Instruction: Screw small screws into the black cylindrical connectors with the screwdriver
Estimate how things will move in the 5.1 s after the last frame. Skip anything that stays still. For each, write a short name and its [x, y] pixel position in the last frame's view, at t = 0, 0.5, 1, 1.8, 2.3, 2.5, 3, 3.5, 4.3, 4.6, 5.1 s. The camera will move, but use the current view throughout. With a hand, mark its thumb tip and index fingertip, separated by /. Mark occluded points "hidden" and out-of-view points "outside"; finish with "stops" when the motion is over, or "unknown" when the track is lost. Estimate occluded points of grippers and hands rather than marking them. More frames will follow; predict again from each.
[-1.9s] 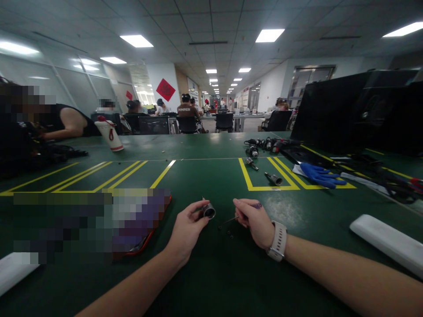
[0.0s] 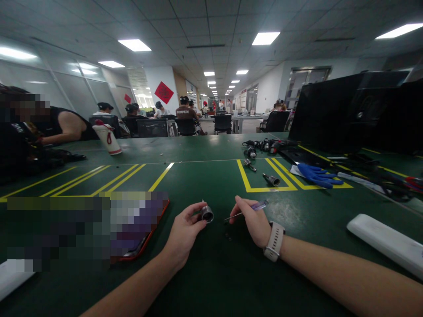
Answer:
purple-handled screwdriver: [251, 210] [249, 211] [246, 212] [247, 212] [246, 205] [246, 211] [233, 241] [232, 247] [251, 221] [249, 214] [247, 212]
left hand: [209, 220]/[207, 203] [209, 219]/[207, 203] [209, 220]/[207, 204] [208, 220]/[207, 204] [208, 220]/[206, 203] [207, 218]/[206, 203] [208, 220]/[207, 205] [211, 221]/[207, 212] [208, 220]/[207, 209] stops
right hand: [236, 192]/[231, 216] [231, 195]/[235, 217] [229, 199]/[231, 218] [231, 196]/[233, 217] [233, 193]/[232, 212] [226, 206]/[226, 215] [219, 232]/[211, 230] [218, 234]/[210, 234] [234, 223]/[233, 230] [236, 221]/[237, 226] [234, 215]/[231, 221]

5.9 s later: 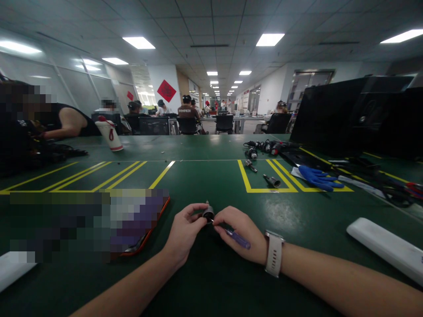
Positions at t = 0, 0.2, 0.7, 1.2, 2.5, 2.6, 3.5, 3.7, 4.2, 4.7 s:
purple-handled screwdriver: [234, 236] [233, 238] [234, 239] [234, 239] [245, 217] [244, 222] [234, 241] [236, 242] [239, 243] [236, 241]
left hand: [210, 219]/[210, 206] [209, 219]/[210, 207] [208, 218]/[210, 208] [208, 219]/[210, 209] [209, 217]/[209, 203] [209, 218]/[208, 203] [211, 216]/[211, 206] [210, 216]/[212, 207] [208, 215]/[210, 207] [197, 207]/[201, 201]
right hand: [219, 230]/[212, 229] [218, 231]/[212, 230] [218, 234]/[212, 232] [218, 233]/[212, 233] [231, 216]/[230, 222] [227, 219]/[226, 222] [219, 231]/[213, 231] stops

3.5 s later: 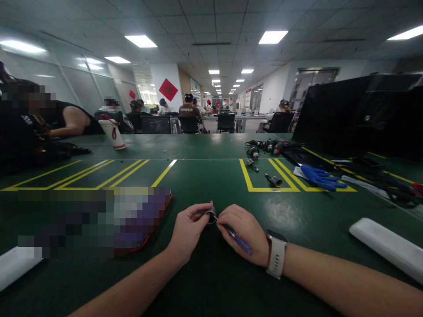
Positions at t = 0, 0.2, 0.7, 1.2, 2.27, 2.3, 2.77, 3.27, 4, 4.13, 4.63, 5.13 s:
purple-handled screwdriver: [237, 239] [238, 239] [241, 241] [238, 239] [239, 206] [240, 204] [262, 187] [267, 183] [279, 178] [281, 177] [284, 176] [280, 174]
black cylindrical connector: [211, 215] [211, 216] [209, 214] [204, 208] [231, 197] [233, 195] [258, 179] [260, 178] [269, 180] stops
left hand: [213, 214]/[214, 204] [212, 214]/[214, 205] [210, 213]/[212, 205] [199, 205]/[203, 199] [220, 220]/[222, 204] [220, 221]/[223, 205] [222, 226]/[225, 211] [224, 229]/[227, 213] [227, 233]/[229, 219] stops
right hand: [221, 228]/[215, 228] [222, 229]/[216, 229] [224, 230]/[219, 230] [222, 230]/[217, 229] [238, 208]/[233, 202] [240, 205]/[235, 199] [256, 183]/[256, 178] [262, 181]/[264, 175] unknown

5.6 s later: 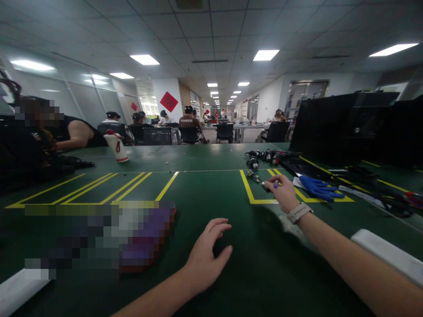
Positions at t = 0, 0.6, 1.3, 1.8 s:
purple-handled screwdriver: [276, 184] [232, 230] [239, 233] [239, 238]
black cylindrical connector: [268, 186] [248, 202] [213, 230] [210, 228]
left hand: [226, 246]/[232, 227] [220, 244]/[228, 215] [216, 243]/[219, 235] [215, 241]/[216, 233]
right hand: [265, 180]/[267, 178] [214, 237]/[221, 226] [224, 235]/[224, 233] [224, 239]/[223, 236]

